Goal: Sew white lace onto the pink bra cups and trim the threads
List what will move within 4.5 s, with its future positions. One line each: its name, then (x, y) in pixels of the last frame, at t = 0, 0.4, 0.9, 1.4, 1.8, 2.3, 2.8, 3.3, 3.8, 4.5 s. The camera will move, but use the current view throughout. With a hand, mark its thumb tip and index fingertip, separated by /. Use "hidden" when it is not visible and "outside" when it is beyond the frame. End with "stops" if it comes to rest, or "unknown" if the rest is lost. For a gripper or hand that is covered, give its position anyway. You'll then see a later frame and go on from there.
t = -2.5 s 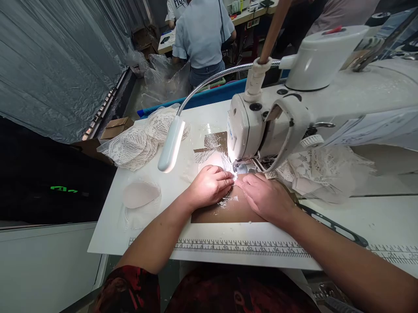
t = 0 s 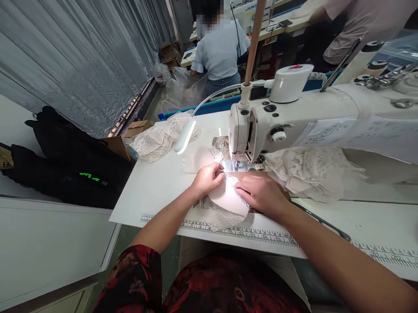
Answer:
pink bra cup with white lace: (228, 198) (232, 198) (229, 196) (226, 192) (226, 190) (225, 190) (224, 190) (222, 186) (222, 185) (221, 182)
left hand: (223, 175)/(224, 171) (235, 187)/(237, 182) (233, 183)/(236, 172) (231, 179)/(235, 170) (235, 184)/(237, 179) (234, 180)/(234, 179) (234, 180)/(234, 179) (233, 174)/(234, 173) (229, 178)/(238, 176) (227, 176)/(238, 174)
right hand: (239, 188)/(240, 193) (242, 184)/(237, 182) (243, 179)/(240, 179) (244, 177)/(240, 175) (248, 176)/(241, 177) (245, 177)/(241, 181) (248, 178)/(239, 180) (248, 179)/(238, 175) (249, 179)/(238, 176) (246, 176)/(238, 175)

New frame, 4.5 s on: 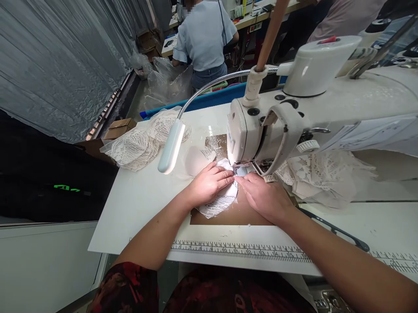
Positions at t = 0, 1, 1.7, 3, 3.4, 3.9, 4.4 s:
pink bra cup with white lace: (219, 190) (217, 180) (216, 176) (213, 172) stops
left hand: (225, 184)/(238, 180) (229, 189)/(232, 178) (227, 187)/(227, 184) (219, 191)/(231, 186) (220, 192)/(233, 189) (221, 192)/(233, 191) (225, 190)/(233, 181)
right hand: (247, 183)/(238, 181) (247, 184)/(238, 181) (250, 187)/(236, 183) (250, 193)/(236, 191) (248, 194)/(237, 194) (248, 195)/(235, 193) (247, 196)/(236, 196)

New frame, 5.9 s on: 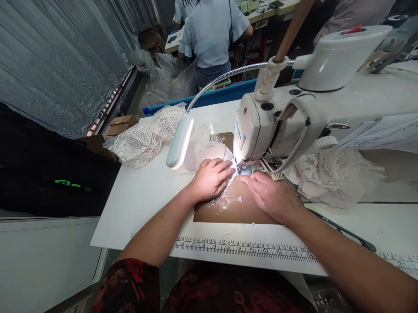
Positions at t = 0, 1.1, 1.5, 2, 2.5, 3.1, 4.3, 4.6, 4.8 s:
pink bra cup with white lace: (216, 163) (213, 179) (213, 177) (213, 172) (212, 169) (210, 164) (222, 204) (224, 214) (223, 219)
black thread snips: (342, 230) (342, 230) (342, 230) (342, 230) (342, 230) (342, 230) (320, 224) (316, 227) (279, 214)
left hand: (230, 179)/(235, 169) (238, 195)/(240, 182) (239, 192)/(242, 184) (237, 187)/(241, 178) (231, 182)/(237, 174) (230, 177)/(231, 166) (225, 189)/(223, 168) (229, 196)/(227, 193) (231, 200)/(228, 199)
right hand: (254, 184)/(241, 178) (248, 197)/(248, 199) (249, 194)/(247, 196) (251, 192)/(244, 189) (250, 191)/(241, 187) (246, 187)/(238, 181) (338, 235)/(311, 214) (319, 236)/(296, 214) (278, 218)/(259, 202)

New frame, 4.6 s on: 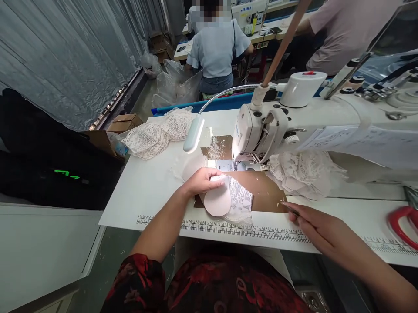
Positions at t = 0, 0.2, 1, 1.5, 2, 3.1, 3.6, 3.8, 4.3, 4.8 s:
pink bra cup with white lace: (193, 164) (193, 164) (193, 164) (193, 164) (193, 164) (193, 164) (193, 164) (193, 164) (205, 169) (209, 188)
pink bra cup with white lace: (221, 199) (218, 202) (219, 200) (219, 200) (225, 201) (228, 208) (230, 207) (230, 208) (231, 211) (247, 222)
black thread snips: (293, 210) (265, 197) (241, 186) (238, 185) (244, 186) (241, 184) (235, 188) (235, 187) (235, 195) (238, 196)
left hand: (226, 184)/(224, 183) (228, 186)/(225, 188) (232, 191)/(232, 192) (233, 192)/(227, 198) (214, 188)/(222, 177) (229, 190)/(227, 194) (232, 192)/(225, 198) (233, 191)/(224, 198) (213, 168)/(212, 164) (216, 172)/(214, 173)
right hand: (294, 218)/(279, 202) (264, 201)/(250, 191) (235, 188)/(230, 187) (232, 187)/(228, 188) (237, 188)/(239, 192) (237, 185)/(233, 186) (231, 191)/(227, 191) (231, 188)/(229, 191) (235, 199)/(224, 192) (230, 197)/(237, 202)

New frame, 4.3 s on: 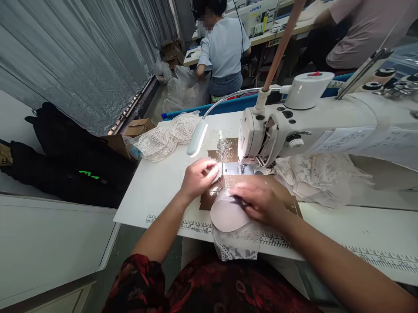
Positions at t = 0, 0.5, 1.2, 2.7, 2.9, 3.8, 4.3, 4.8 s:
pink bra cup with white lace: (209, 172) (214, 191) (220, 199) (223, 207) (230, 201) (227, 204) (226, 205) (226, 208)
pink bra cup with white lace: (231, 215) (263, 238) stops
black thread snips: (240, 199) (243, 200) (247, 184) (241, 188) (251, 183) (250, 183) (247, 185) (245, 188)
left hand: (218, 171)/(218, 167) (222, 175)/(220, 176) (237, 189)/(236, 180) (237, 189)/(238, 193) (226, 196)/(228, 190) (234, 186)/(232, 190) (236, 186)/(235, 192) (237, 191)/(233, 196)
right hand: (240, 203)/(229, 195) (236, 200)/(243, 206) (238, 185)/(239, 191) (235, 189)/(233, 183) (241, 184)/(239, 186) (240, 183)/(238, 182) (241, 186)/(237, 183) (238, 189)/(234, 190)

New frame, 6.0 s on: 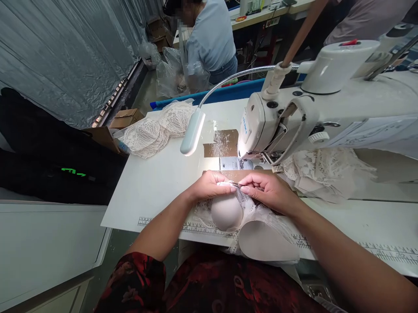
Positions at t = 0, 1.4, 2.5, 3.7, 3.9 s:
right hand: (242, 187)/(240, 189) (237, 182)/(240, 189) (242, 188)/(238, 187) (237, 190)/(232, 185) (237, 189)/(233, 183)

